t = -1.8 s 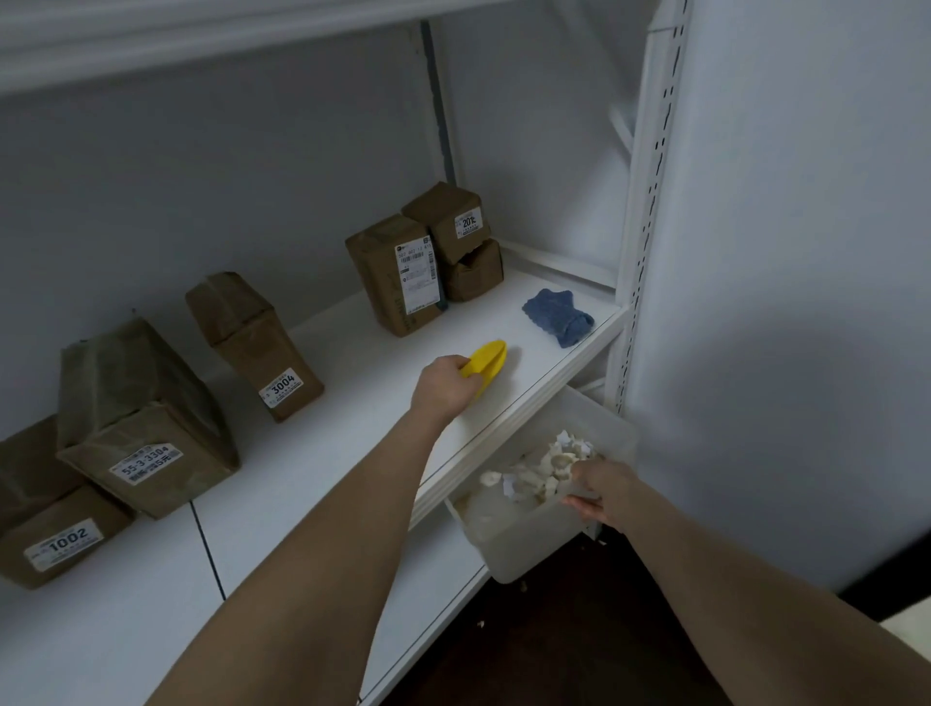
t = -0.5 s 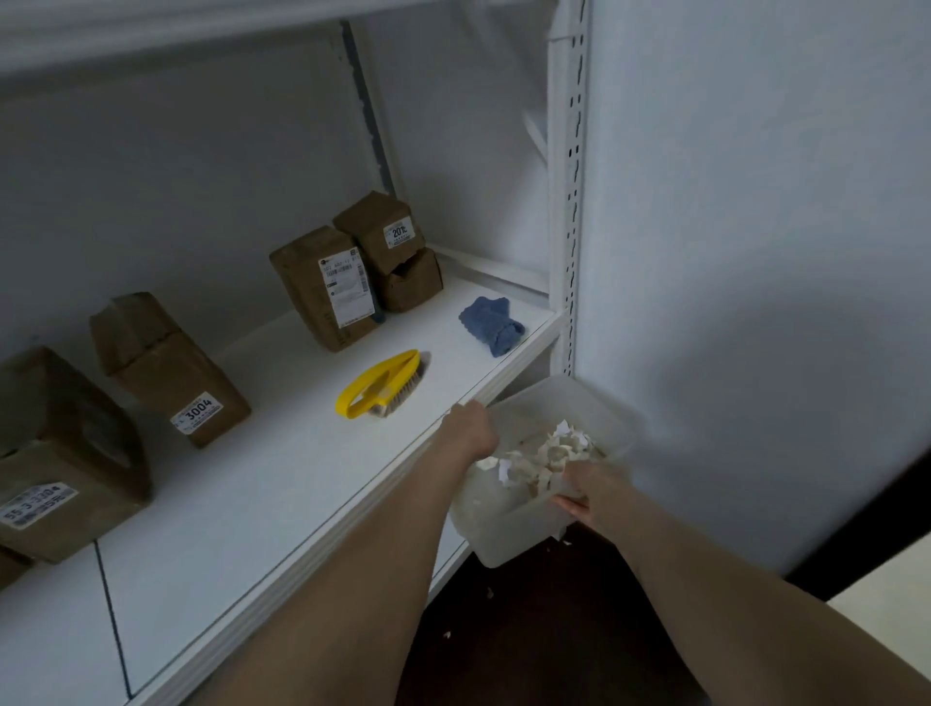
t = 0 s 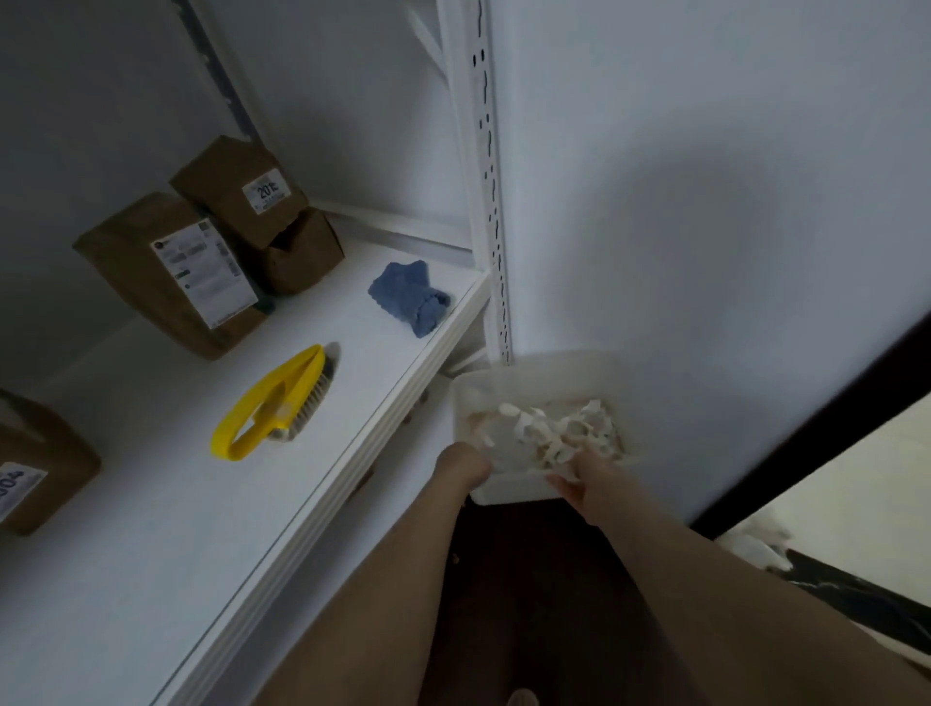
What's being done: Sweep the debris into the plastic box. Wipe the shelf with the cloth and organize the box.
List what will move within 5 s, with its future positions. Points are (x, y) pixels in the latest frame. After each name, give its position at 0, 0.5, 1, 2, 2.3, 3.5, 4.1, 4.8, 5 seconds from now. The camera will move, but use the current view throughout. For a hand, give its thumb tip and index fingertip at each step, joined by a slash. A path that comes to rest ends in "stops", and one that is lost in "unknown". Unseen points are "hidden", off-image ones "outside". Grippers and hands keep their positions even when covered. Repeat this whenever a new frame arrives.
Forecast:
yellow scrub brush: (274, 402) (274, 402) (274, 402) (274, 402) (274, 402) (274, 402) (243, 428) (186, 396) (190, 389)
translucent plastic box with paper scraps: (541, 428) (589, 434) (576, 486) (566, 513) (530, 485) stops
blue cloth: (409, 297) (409, 297) (409, 297) (409, 297) (409, 297) (409, 297) (401, 287) (244, 376) (227, 444)
left hand: (484, 466)/(474, 468) (515, 458)/(517, 461) (517, 502)/(517, 498) (521, 521)/(516, 520) (538, 501)/(530, 505) (534, 317)/(539, 311) (331, 346)/(286, 309) (197, 395)/(157, 408) (205, 389)/(167, 407)
right hand: (562, 461)/(563, 455) (601, 480)/(603, 492) (612, 544)/(618, 547) (585, 540)/(589, 547) (578, 510)/(582, 518) (530, 301)/(533, 314) (408, 307)/(410, 261) (244, 386)/(252, 388) (223, 432)/(226, 444)

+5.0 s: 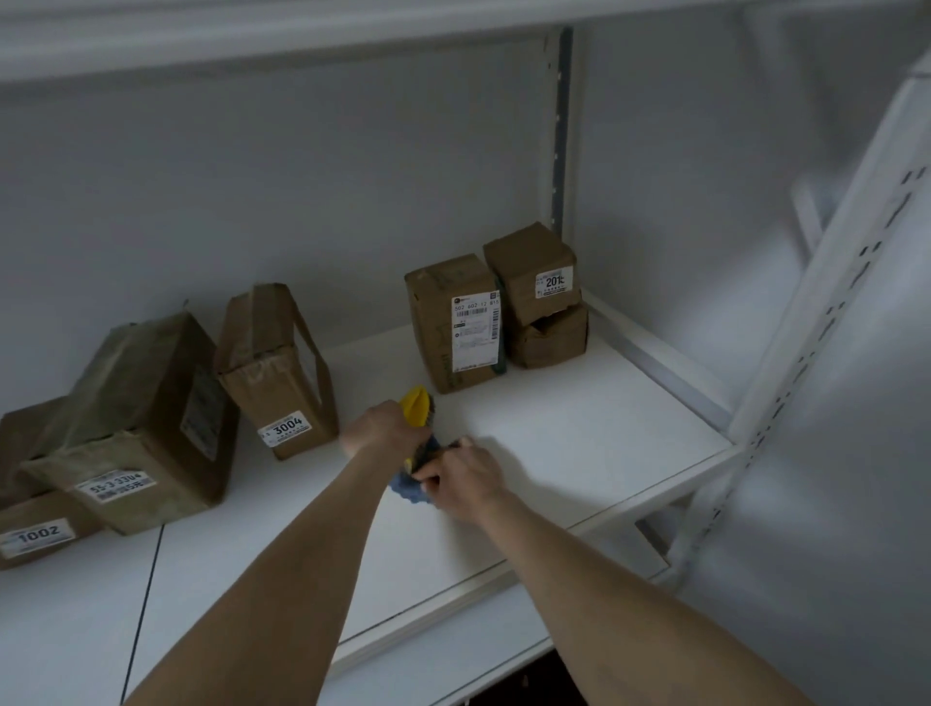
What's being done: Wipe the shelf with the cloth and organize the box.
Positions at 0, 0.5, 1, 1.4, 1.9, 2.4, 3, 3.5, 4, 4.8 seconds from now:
yellow scrub brush: (416, 413) (496, 420) (491, 424) (514, 399) (599, 402) (626, 417) (620, 408) stops
blue cloth: (417, 475) (580, 416) (601, 372) (559, 396) (638, 387) (639, 331) (484, 411) (367, 470) (510, 417) (417, 525)
left hand: (428, 425)/(397, 425) (513, 423)/(482, 416) (500, 435)/(464, 414) (531, 391)/(496, 395) (612, 388)/(576, 388) (630, 390)/(608, 394) (394, 434)/(404, 413) (365, 462)/(359, 463) (523, 443)/(524, 427) (407, 521)/(403, 502)
right hand: (424, 471)/(419, 478) (606, 432)/(612, 447) (592, 415)/(594, 403) (574, 433)/(580, 408) (648, 397)/(668, 376) (653, 333)/(658, 321) (489, 456)/(493, 429) (369, 486)/(373, 478) (536, 441)/(543, 429) (426, 533)/(426, 520)

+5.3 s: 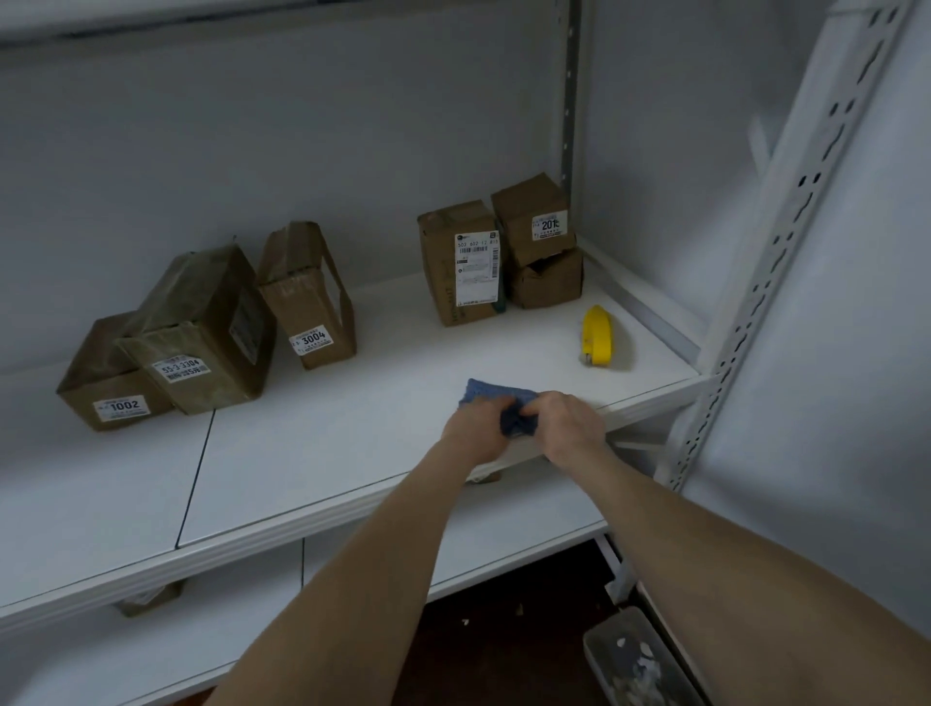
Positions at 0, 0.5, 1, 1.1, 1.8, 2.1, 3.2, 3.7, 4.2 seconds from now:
blue cloth: (503, 408) (421, 390) (320, 380) (327, 383) (503, 428) (442, 398) (391, 328) (383, 289) (380, 299)
left hand: (508, 425)/(515, 403) (419, 406)/(423, 382) (322, 387)/(323, 373) (327, 389)/(323, 378) (488, 418)/(490, 408) (432, 408)/(429, 394) (391, 345)/(395, 341) (386, 303)/(387, 298) (381, 307)/(382, 308)
right hand: (528, 416)/(526, 412) (437, 404)/(432, 394) (327, 387)/(324, 379) (324, 389)/(323, 384) (514, 397)/(515, 403) (459, 392)/(471, 389) (403, 339)/(407, 328) unknown

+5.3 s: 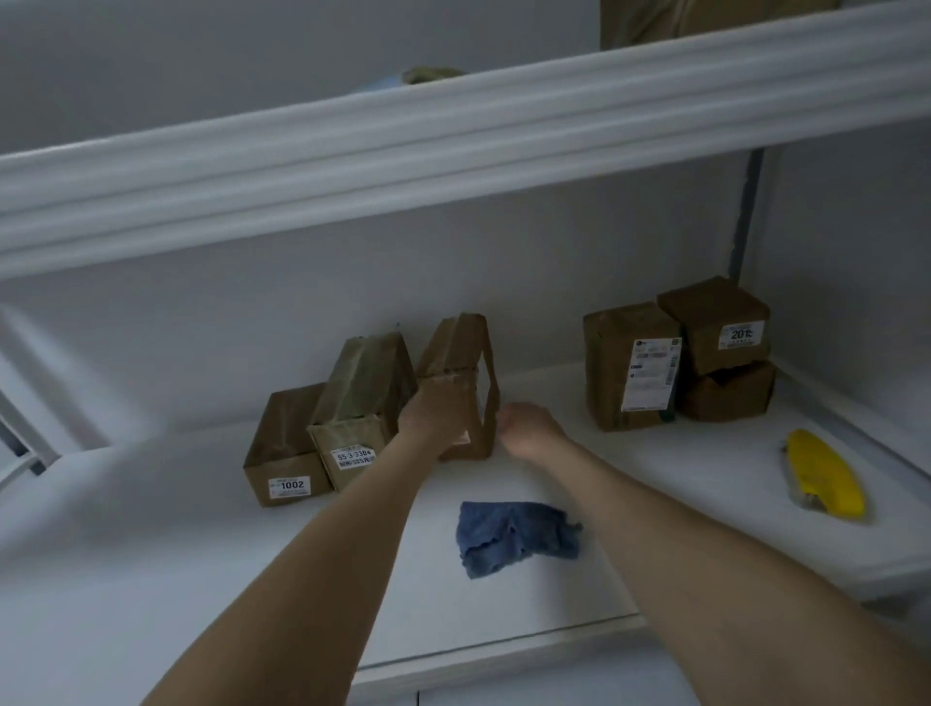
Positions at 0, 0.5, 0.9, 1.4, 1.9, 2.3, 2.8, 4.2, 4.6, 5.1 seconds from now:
blue cloth: (512, 534) (512, 534) (512, 534) (512, 534) (512, 534) (515, 538) (464, 480) (456, 412) (459, 498) (376, 544)
narrow cardboard box labeled 3004: (461, 384) (457, 387) (485, 379) (545, 380) stops
left hand: (458, 402)/(453, 401) (441, 357)/(438, 366) (495, 351)/(486, 360) (560, 361)/(553, 365) (561, 371)/(557, 369) (500, 511)/(499, 512) (473, 495)/(461, 477) (453, 431)/(454, 430) (445, 508)/(439, 506) (362, 548)/(371, 515)
right hand: (504, 426)/(495, 430) (444, 384)/(459, 375) (490, 379)/(488, 368) (560, 376)/(555, 365) (581, 377)/(582, 381) (529, 523)/(523, 513) (496, 476)/(493, 465) (478, 422)/(482, 417) (484, 500)/(483, 489) (387, 558)/(387, 551)

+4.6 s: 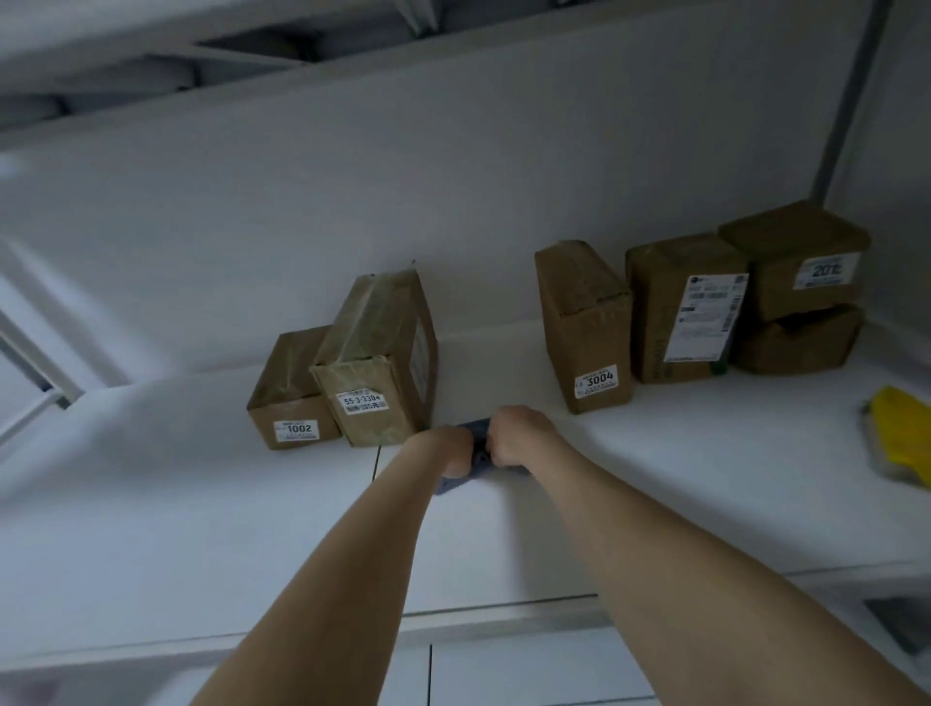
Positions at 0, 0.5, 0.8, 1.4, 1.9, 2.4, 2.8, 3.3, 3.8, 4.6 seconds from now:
blue cloth: (476, 450) (386, 494) (347, 492) stops
large taped cardboard box labeled 55-3-3304: (378, 357) (378, 357) (378, 357) (377, 359) (484, 345) (501, 364) stops
small cardboard box labeled 1002: (292, 390) (292, 390) (292, 390) (292, 390) (292, 390) (292, 390) (293, 378) (312, 383) (390, 236) (510, 263)
left hand: (458, 461)/(453, 458) (368, 499)/(379, 464) (303, 488)/(312, 479) (331, 352)/(335, 363) (449, 353)/(460, 355) (426, 375)/(435, 381) (271, 388)/(284, 395) (278, 389)/(275, 400) (317, 253)/(338, 262) (455, 297)/(472, 297)
right hand: (501, 454)/(502, 442) (394, 511)/(396, 503) (341, 497)/(354, 484) (374, 332)/(379, 370) (508, 331)/(520, 346) (520, 436)/(514, 437) (354, 415)/(354, 416) (288, 388)/(293, 395) (364, 252)/(394, 244) (512, 281)/(568, 263)

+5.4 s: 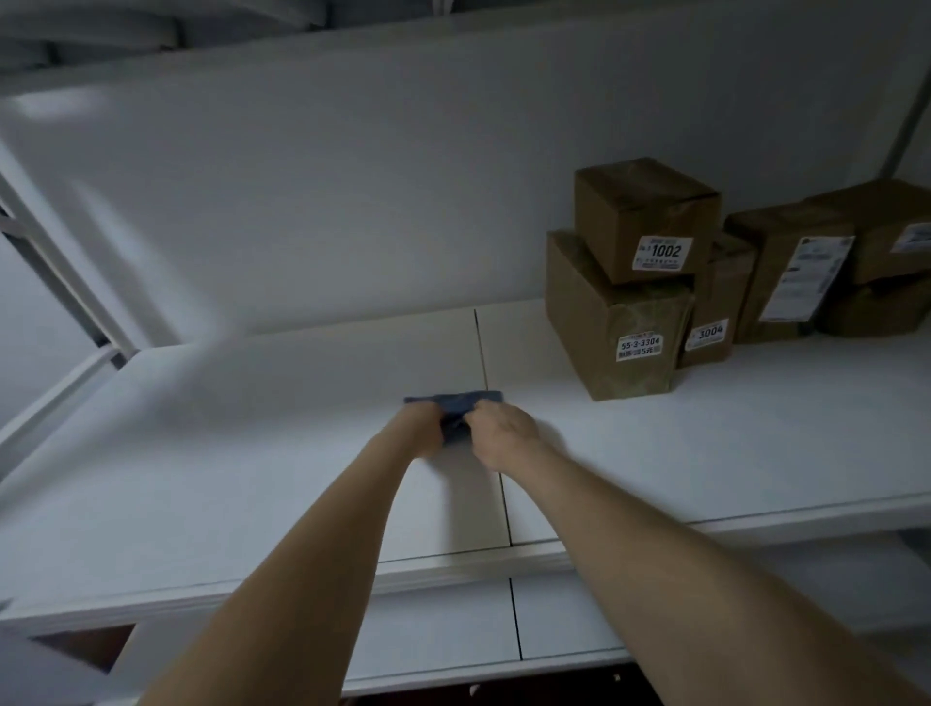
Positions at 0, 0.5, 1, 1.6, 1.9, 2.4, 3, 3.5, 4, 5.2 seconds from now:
blue cloth: (454, 410) (476, 345) (450, 310) (432, 381) (444, 457) (439, 435) (406, 461) (440, 507) (310, 470) (314, 409)
left hand: (431, 429)/(431, 427) (463, 368)/(461, 360) (438, 322)/(442, 313) (422, 380)/(420, 372) (433, 454)/(414, 447) (424, 457)/(421, 451) (410, 487)/(426, 452) (408, 484)/(406, 479) (299, 483)/(310, 445) (302, 429)/(307, 424)
right hand: (480, 430)/(479, 414) (490, 357)/(485, 357) (455, 322)/(460, 314) (437, 382)/(449, 382) (466, 466)/(460, 455) (455, 449)/(456, 432) (417, 482)/(405, 468) (412, 525)/(433, 521) (290, 487)/(313, 457) (325, 449)/(323, 416)

